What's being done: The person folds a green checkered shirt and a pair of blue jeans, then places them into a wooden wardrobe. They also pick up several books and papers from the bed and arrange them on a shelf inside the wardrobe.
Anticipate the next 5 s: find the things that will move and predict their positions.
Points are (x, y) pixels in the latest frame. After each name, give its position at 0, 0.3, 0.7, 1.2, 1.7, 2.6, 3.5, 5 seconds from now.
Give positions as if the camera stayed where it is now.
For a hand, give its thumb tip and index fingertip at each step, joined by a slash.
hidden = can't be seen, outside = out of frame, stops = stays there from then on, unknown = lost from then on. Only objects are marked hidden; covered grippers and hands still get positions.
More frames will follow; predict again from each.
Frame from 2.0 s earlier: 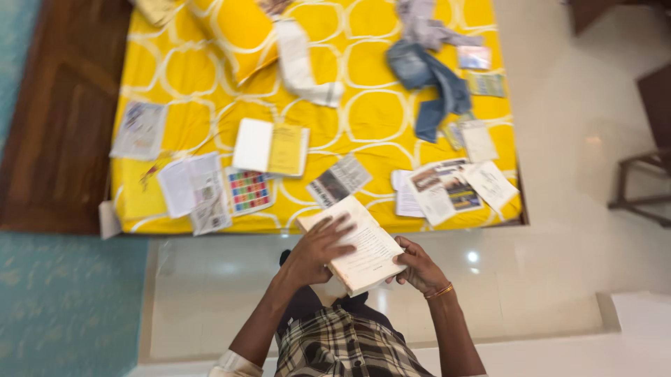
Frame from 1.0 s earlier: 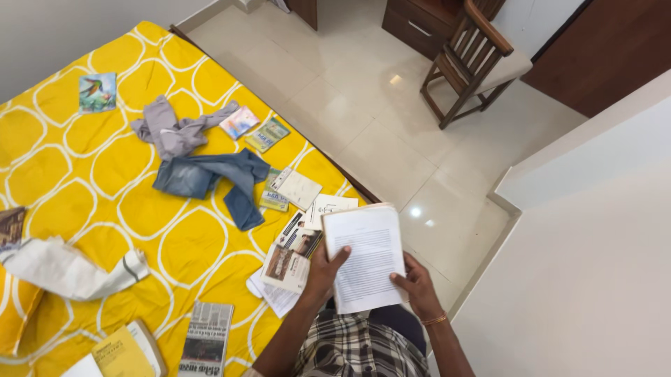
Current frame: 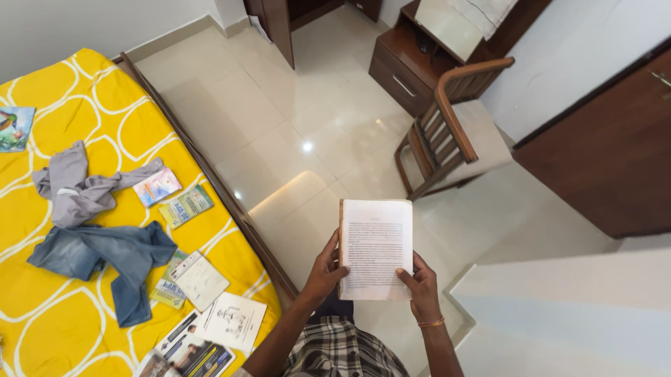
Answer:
coverless white paperback book: (375, 249) (374, 166) (374, 81) outside outside outside outside hidden
left hand: (349, 272)/(339, 228) (352, 184)/(342, 152) (351, 97)/(343, 69) (354, 12)/outside outside outside outside outside
right hand: (396, 269)/(402, 246) (394, 179)/(397, 163) (391, 96)/(393, 86) (386, 7)/(388, 1) outside outside outside outside

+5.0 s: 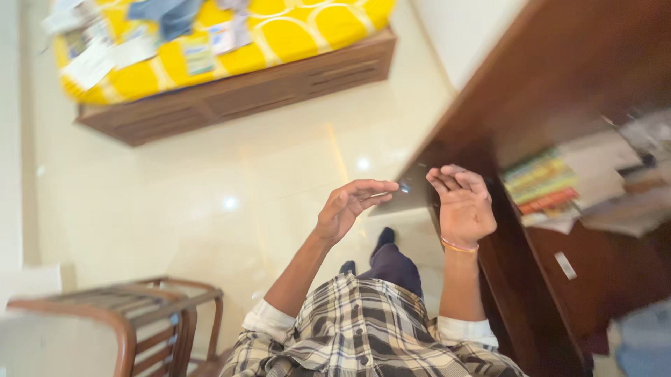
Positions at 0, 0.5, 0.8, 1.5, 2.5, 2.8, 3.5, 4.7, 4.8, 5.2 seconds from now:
left hand: (341, 193)/(381, 187) (188, 157)/(222, 139) (139, 116)/(172, 102) (129, 5)/(159, 1) outside outside outside outside outside outside
right hand: (485, 193)/(460, 175) (323, 108)/(304, 105) (283, 61)/(268, 61) outside outside outside outside outside outside outside

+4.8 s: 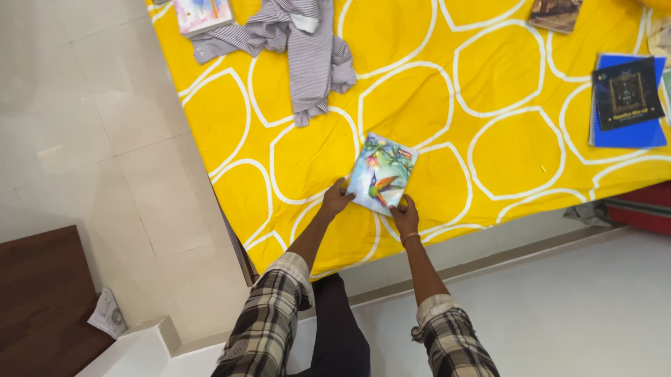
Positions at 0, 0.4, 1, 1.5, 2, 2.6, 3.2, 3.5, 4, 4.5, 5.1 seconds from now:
hummingbird cover notebook: (382, 174) (361, 180) (48, 224) outside outside outside outside outside outside outside outside
left hand: (359, 191)/(348, 172) (322, 207)/(328, 189) outside outside outside outside outside outside outside outside outside
right hand: (386, 200)/(400, 187) (371, 221)/(375, 205) (66, 279)/(80, 247) outside outside outside outside outside outside outside outside

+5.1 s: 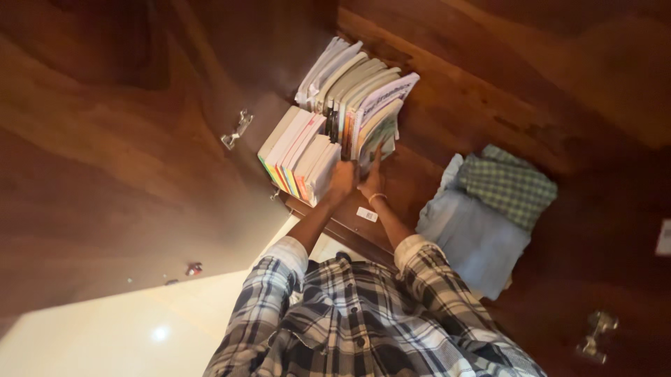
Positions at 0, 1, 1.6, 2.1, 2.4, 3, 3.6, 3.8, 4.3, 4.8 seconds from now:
hummingbird cover notebook: (379, 139) (390, 127) (388, 134) (388, 134) hidden hidden hidden hidden hidden hidden
left hand: (359, 169)/(358, 168) (375, 181)/(368, 160) (239, 299)/(259, 253) outside outside outside outside outside outside outside
right hand: (352, 169)/(383, 142) (366, 159)/(389, 132) (377, 194)/(347, 192) (184, 319)/(143, 338) outside outside outside outside outside outside

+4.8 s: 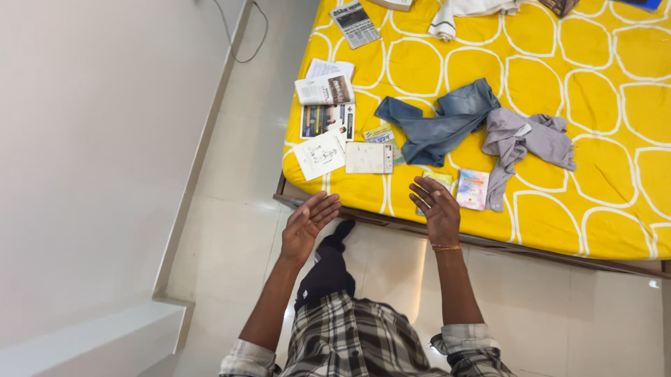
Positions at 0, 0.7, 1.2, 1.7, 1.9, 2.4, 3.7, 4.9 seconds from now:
yellow-green booklet marked 20: (382, 139) (382, 139) (388, 138) (410, 135) (423, 162) (466, 315) outside outside
left hand: (305, 207)/(324, 192) (368, 121)/(364, 120) (376, 129)/(377, 125) (381, 119)/(384, 116) (391, 137)/(395, 134) (441, 290)/(456, 264) outside outside
right hand: (438, 192)/(426, 178) (402, 151)/(408, 147) (403, 146)/(408, 142) (439, 149)/(439, 147) (456, 182)/(456, 177) outside/(500, 365) outside outside

